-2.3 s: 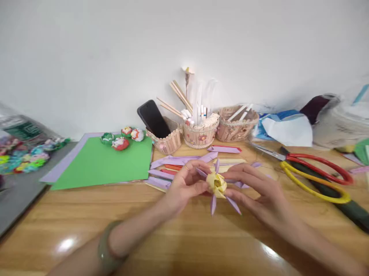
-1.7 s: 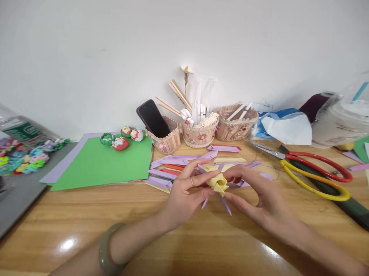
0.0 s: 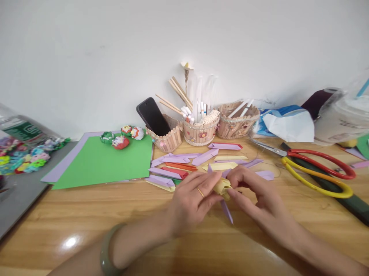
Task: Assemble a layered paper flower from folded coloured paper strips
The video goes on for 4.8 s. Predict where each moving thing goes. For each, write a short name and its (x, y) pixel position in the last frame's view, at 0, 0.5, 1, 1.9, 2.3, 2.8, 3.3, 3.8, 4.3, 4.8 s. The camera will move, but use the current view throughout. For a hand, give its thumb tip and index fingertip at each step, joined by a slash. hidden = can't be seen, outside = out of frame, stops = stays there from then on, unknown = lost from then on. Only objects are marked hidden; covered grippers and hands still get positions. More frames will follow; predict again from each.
yellow and purple paper flower: (223, 188) (223, 190) (222, 191) (220, 187) (222, 188) (223, 191) (221, 195) (222, 199) (222, 196) (221, 214)
left hand: (223, 198)/(230, 172) (221, 198)/(229, 176) (228, 207)/(232, 177) (216, 193)/(226, 179) (217, 197)/(224, 182) (220, 202)/(221, 165) (216, 182)/(217, 171) (215, 186)/(220, 183) (220, 194)/(220, 195) (222, 199)/(218, 196)
right hand: (229, 186)/(235, 196) (224, 196)/(227, 194) (224, 197)/(228, 190) (226, 193)/(228, 190) (222, 196)/(229, 205) (227, 178)/(220, 171) (222, 183)/(215, 175) (225, 187)/(220, 179) (228, 190)/(222, 186) (222, 200)/(228, 202)

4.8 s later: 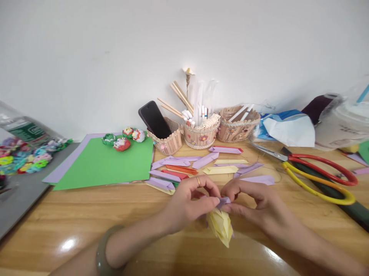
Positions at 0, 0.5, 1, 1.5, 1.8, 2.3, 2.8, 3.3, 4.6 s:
yellow and purple paper flower: (220, 219) (223, 215) (221, 211) (221, 204) (226, 203) (219, 186) (218, 186) (217, 186) (224, 205)
left hand: (222, 203)/(218, 200) (221, 203)/(214, 197) (216, 194)/(214, 195) (212, 191)/(212, 196) (216, 189)/(219, 181) (214, 193)/(221, 193) (206, 186)/(213, 188) (203, 180)/(206, 182) (219, 192)/(222, 184)
right hand: (222, 204)/(228, 207) (219, 197)/(224, 201) (223, 193)/(221, 198) (225, 192)/(223, 196) (232, 190)/(224, 191) (225, 188)/(229, 201) (225, 185)/(232, 200) (224, 183)/(233, 200) (224, 189)/(222, 189)

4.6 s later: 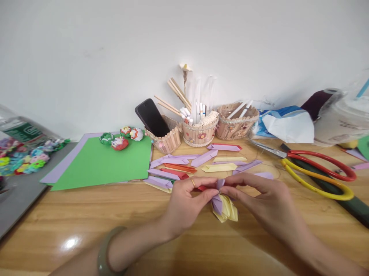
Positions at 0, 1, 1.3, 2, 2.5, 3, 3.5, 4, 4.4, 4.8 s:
yellow and purple paper flower: (223, 202) (226, 206) (227, 205) (226, 212) (224, 208) (222, 206) (218, 185) (220, 189) (217, 187) (216, 186)
left hand: (218, 190)/(220, 181) (214, 194)/(217, 197) (214, 195)/(219, 199) (224, 197)/(212, 192) (221, 195)/(212, 191) (212, 193)/(212, 195) (217, 187)/(212, 188) (213, 189)/(214, 191) (207, 184)/(208, 185) (204, 179)/(203, 181)
right hand: (222, 187)/(221, 187) (226, 197)/(232, 201) (226, 197)/(229, 198) (221, 194)/(224, 198) (225, 192)/(226, 200) (227, 192)/(224, 199) (235, 181)/(232, 180) (227, 183)/(232, 195) stops

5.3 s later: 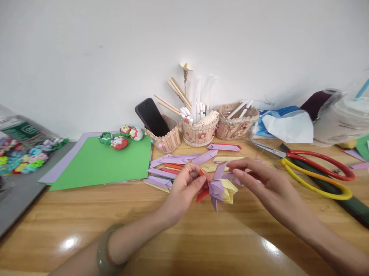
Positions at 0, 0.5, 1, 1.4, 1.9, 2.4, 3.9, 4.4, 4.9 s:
yellow and purple paper flower: (220, 189) (219, 203) (223, 198) (224, 200) (220, 207) (219, 207) (218, 206) (213, 197) (211, 188)
left hand: (210, 175)/(203, 176) (222, 188)/(214, 188) (214, 185)/(218, 183) (215, 186)/(214, 185) (218, 191)/(215, 188) (219, 192)/(211, 188) (218, 185)/(215, 185) (214, 176)/(206, 179) (207, 170)/(203, 174)
right hand: (234, 170)/(229, 170) (224, 188)/(218, 189) (225, 186)/(218, 181) (224, 185)/(225, 186) (218, 190)/(223, 191) (216, 187)/(218, 191) (223, 188)/(217, 189) (229, 194)/(221, 193) (241, 209)/(215, 202)

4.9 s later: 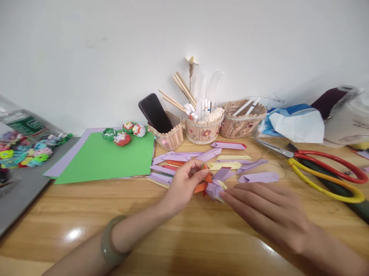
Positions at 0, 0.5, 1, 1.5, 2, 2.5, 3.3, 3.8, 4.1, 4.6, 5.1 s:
yellow and purple paper flower: (216, 186) (212, 188) (222, 199) (222, 200) (224, 209) (226, 214) (224, 204) (221, 204) (224, 200) (221, 190) (220, 184)
left hand: (211, 168)/(206, 172) (210, 167)/(204, 170) (218, 184)/(219, 175) (220, 186)/(221, 182) (225, 189)/(216, 188) (227, 197)/(220, 193) (223, 192)/(216, 184) (222, 189)/(213, 187) (218, 180)/(216, 181) (214, 182)/(217, 184) (211, 186)/(217, 192)
right hand: (246, 208)/(219, 201) (237, 183)/(230, 176) (227, 183)/(221, 178) (229, 183)/(226, 184) (224, 192)/(226, 186) (224, 195)/(235, 198) (228, 189)/(225, 192) (223, 189)/(222, 188) (232, 188)/(228, 190) (241, 181)/(236, 178) (226, 183)/(229, 197)

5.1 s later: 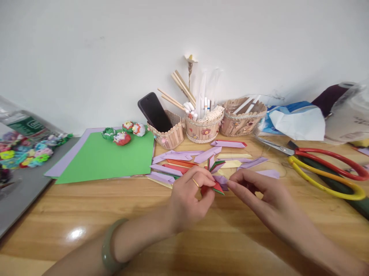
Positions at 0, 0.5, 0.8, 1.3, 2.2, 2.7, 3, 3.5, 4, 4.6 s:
yellow and purple paper flower: (220, 182) (222, 184) (221, 183) (224, 191) (229, 203) (230, 205) (230, 204) (229, 209) (224, 211) (227, 213)
left hand: (211, 184)/(217, 190) (214, 178)/(209, 180) (212, 175)/(205, 178) (221, 178)/(209, 176) (222, 188)/(223, 183) (224, 190)/(223, 182) (223, 192)/(223, 188) (227, 198)/(222, 193) (217, 195)/(213, 192) (220, 202)/(218, 196)
right hand: (226, 182)/(229, 195) (228, 178)/(240, 198) (229, 181)/(242, 199) (236, 169)/(233, 169) (229, 183)/(233, 180) (228, 186)/(229, 183) (229, 189)/(231, 182) (227, 189)/(230, 188) (224, 194)/(224, 196) (225, 196)/(227, 200)

